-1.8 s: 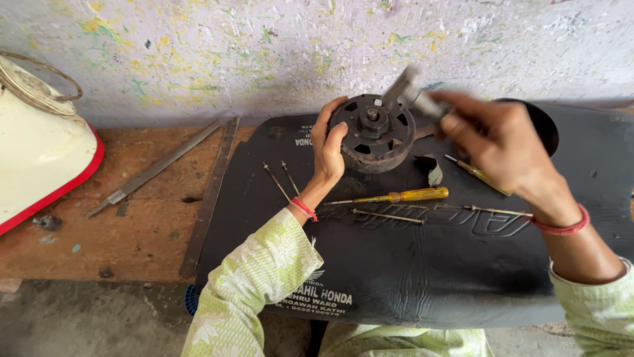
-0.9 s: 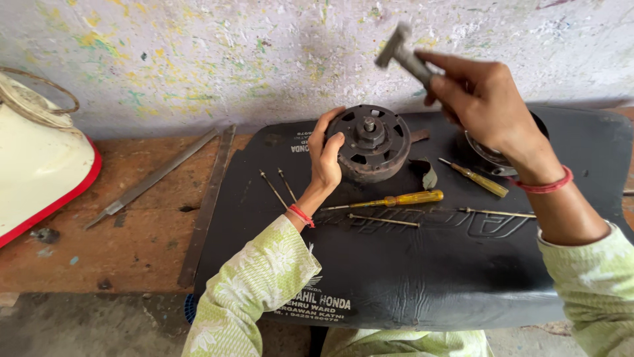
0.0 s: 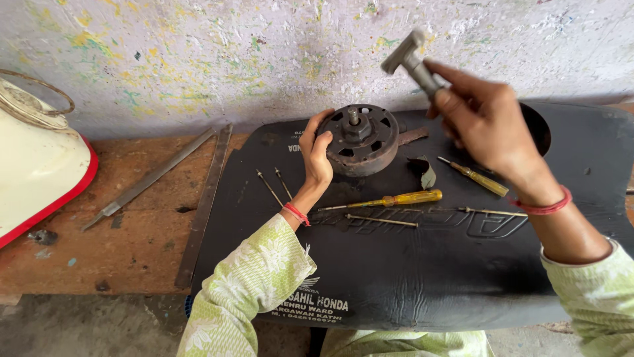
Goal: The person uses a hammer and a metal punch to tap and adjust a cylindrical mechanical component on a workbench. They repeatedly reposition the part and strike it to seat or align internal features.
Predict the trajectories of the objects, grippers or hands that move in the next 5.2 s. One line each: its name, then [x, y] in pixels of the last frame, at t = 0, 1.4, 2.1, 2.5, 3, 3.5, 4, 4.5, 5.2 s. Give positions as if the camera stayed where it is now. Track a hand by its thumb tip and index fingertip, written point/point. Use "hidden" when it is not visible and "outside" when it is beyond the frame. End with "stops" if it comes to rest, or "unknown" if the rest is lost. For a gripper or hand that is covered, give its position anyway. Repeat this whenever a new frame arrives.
round black metal motor housing with shaft: [359, 140] [368, 145] [371, 147] [367, 142] [375, 146] [373, 147] [374, 147] [378, 155] [402, 156]
small hammer with wooden handle: [446, 103] [407, 136] [426, 131] [464, 146] [461, 175] stops
small grey-green piece of sandpaper: [423, 173] [423, 173] [423, 173] [423, 173] [423, 173] [441, 151] [418, 113] [383, 134] [443, 133]
left hand: [326, 135]/[331, 111] [341, 137]/[343, 112] [343, 139]/[344, 115] [340, 137]/[342, 113] [345, 140]/[347, 116] [345, 141]/[347, 114] [347, 142]/[348, 114] [357, 144]/[358, 118] [397, 208]/[398, 131]
right hand: [438, 99]/[430, 66] [389, 133]/[373, 109] [408, 123]/[395, 96] [449, 136]/[450, 114] [423, 157]/[436, 159] [459, 145]/[453, 138] [437, 110]/[431, 97] [374, 138]/[383, 118] [434, 124]/[432, 126]

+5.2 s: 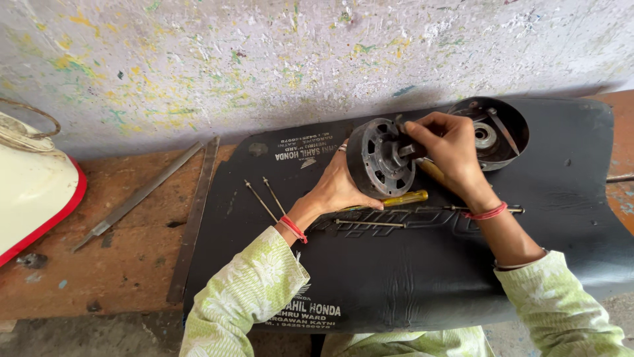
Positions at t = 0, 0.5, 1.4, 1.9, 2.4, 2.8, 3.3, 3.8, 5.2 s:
round black metal motor housing with shaft: [381, 159] [379, 158] [345, 141] [343, 145] [345, 147] [353, 153] [351, 150] [354, 151] [364, 158]
small grey-green piece of sandpaper: [408, 137] [407, 159] [395, 139] [368, 146] [367, 148] [383, 164] [399, 150] [391, 153] [385, 162]
left hand: [380, 210]/[375, 135] [379, 193]/[372, 138] [353, 164]/[336, 124] [353, 169]/[342, 133] [353, 168]/[343, 136] [353, 173]/[342, 127] [354, 171]/[341, 127] [355, 171]/[342, 127] [340, 168]/[350, 133]
right hand: [410, 126]/[408, 128] [398, 161]/[399, 147] [402, 144]/[401, 125] [364, 153]/[369, 126] [371, 152]/[366, 134] [380, 176]/[380, 151] [396, 151]/[396, 139] [392, 155]/[391, 144] [396, 174]/[396, 166]

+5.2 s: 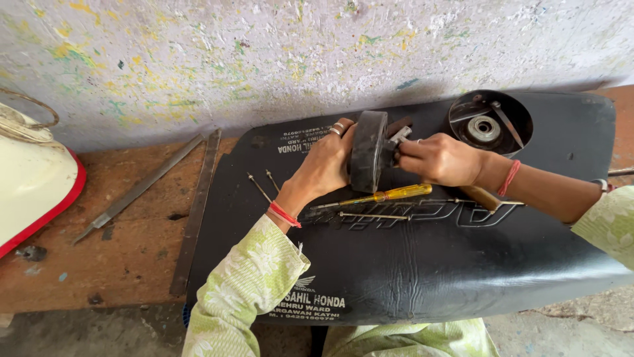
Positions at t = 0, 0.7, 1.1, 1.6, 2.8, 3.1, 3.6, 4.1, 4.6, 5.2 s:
small grey-green piece of sandpaper: [393, 153] [400, 152] [399, 150] [392, 147] [389, 148] [388, 149] [389, 145] [408, 149] [407, 146] [420, 141]
left hand: [345, 160]/[356, 125] [335, 160]/[345, 119] [340, 161]/[346, 121] [339, 161]/[348, 121] [352, 165]/[348, 119] [358, 167]/[352, 122] [361, 165]/[355, 123] [348, 165]/[344, 118] [361, 170]/[350, 121] [361, 173]/[355, 120]
right hand: [402, 167]/[402, 159] [400, 175]/[405, 138] [397, 164]/[405, 130] [398, 158]/[399, 143] [405, 153]/[394, 130] [399, 156]/[393, 134] [391, 148]/[390, 142] [405, 142]/[399, 131] [402, 145]/[392, 135] [399, 146]/[403, 127]

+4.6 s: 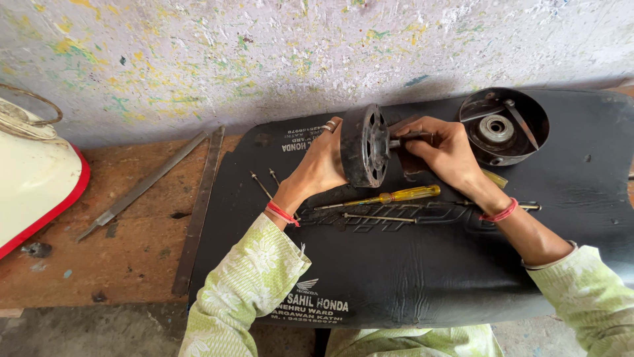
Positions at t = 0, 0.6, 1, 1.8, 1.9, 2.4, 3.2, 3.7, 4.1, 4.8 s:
small grey-green piece of sandpaper: [413, 145] [428, 140] [414, 150] [413, 136] [407, 135] [401, 142] [397, 142] [400, 145] [398, 142] [404, 153]
left hand: [365, 170]/[355, 120] [366, 173]/[359, 118] [373, 171]/[363, 118] [367, 169]/[356, 117] [367, 169]/[356, 117] [369, 169]/[357, 116] [367, 166]/[356, 118] [366, 168]/[355, 116] [366, 166]/[355, 116] [348, 161]/[354, 121]
right hand: [408, 144]/[399, 134] [405, 146]/[409, 125] [385, 168]/[386, 132] [419, 122]/[412, 121] [413, 127]/[411, 121] [393, 150]/[398, 129] [399, 148]/[396, 125] [393, 152]/[396, 134] [396, 154]/[400, 129] [400, 162]/[401, 143]

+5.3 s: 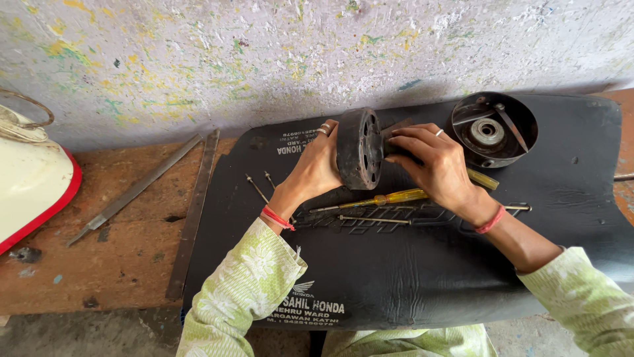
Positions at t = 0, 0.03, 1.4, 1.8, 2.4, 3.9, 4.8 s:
left hand: [358, 167]/[350, 126] [358, 167]/[351, 126] [345, 166]/[347, 125] [347, 168]/[352, 125] [353, 169]/[349, 125] [349, 166]/[351, 125] [356, 173]/[351, 127]
right hand: [391, 160]/[394, 140] [393, 161]/[394, 139] [399, 159]/[397, 149] [395, 152]/[390, 145] [396, 154]/[395, 149] [393, 146]/[387, 146] [400, 153]/[407, 145]

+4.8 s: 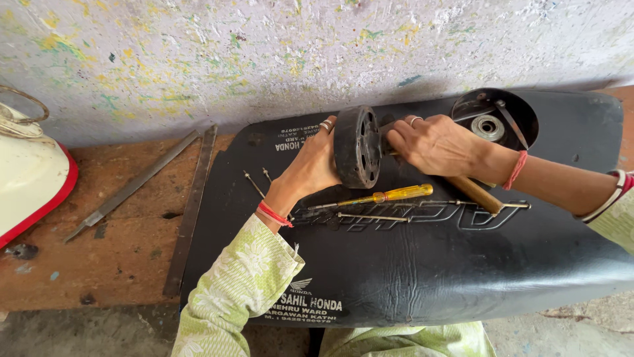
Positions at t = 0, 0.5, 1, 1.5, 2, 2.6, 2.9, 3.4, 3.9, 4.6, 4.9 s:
round black metal motor housing with shaft: [358, 147] [367, 151] [368, 151] [365, 148] [375, 153] [366, 149] [360, 156] [387, 141] [373, 160] [354, 146] [356, 146]
small grey-green piece of sandpaper: [387, 143] [403, 164] [402, 168] [400, 154] [402, 157] [393, 147] [392, 156] [414, 149] [405, 159] [377, 147] [380, 145]
left hand: [358, 170]/[353, 124] [359, 167]/[364, 128] [346, 162]/[358, 127] [362, 169]/[355, 125] [346, 158]/[360, 130] [363, 166]/[361, 128] [357, 181]/[358, 140] [350, 152]/[369, 114] [353, 194]/[362, 136] [349, 174]/[349, 120] [347, 160]/[347, 118]
right hand: [402, 151]/[409, 142] [396, 158]/[408, 166] [394, 157]/[401, 176] [402, 152]/[403, 136] [393, 150]/[393, 167] [395, 145]/[396, 146] [394, 163]/[395, 152] [409, 132]/[416, 147] [407, 163]/[407, 152] [388, 153]/[386, 139] [385, 144]/[389, 149]

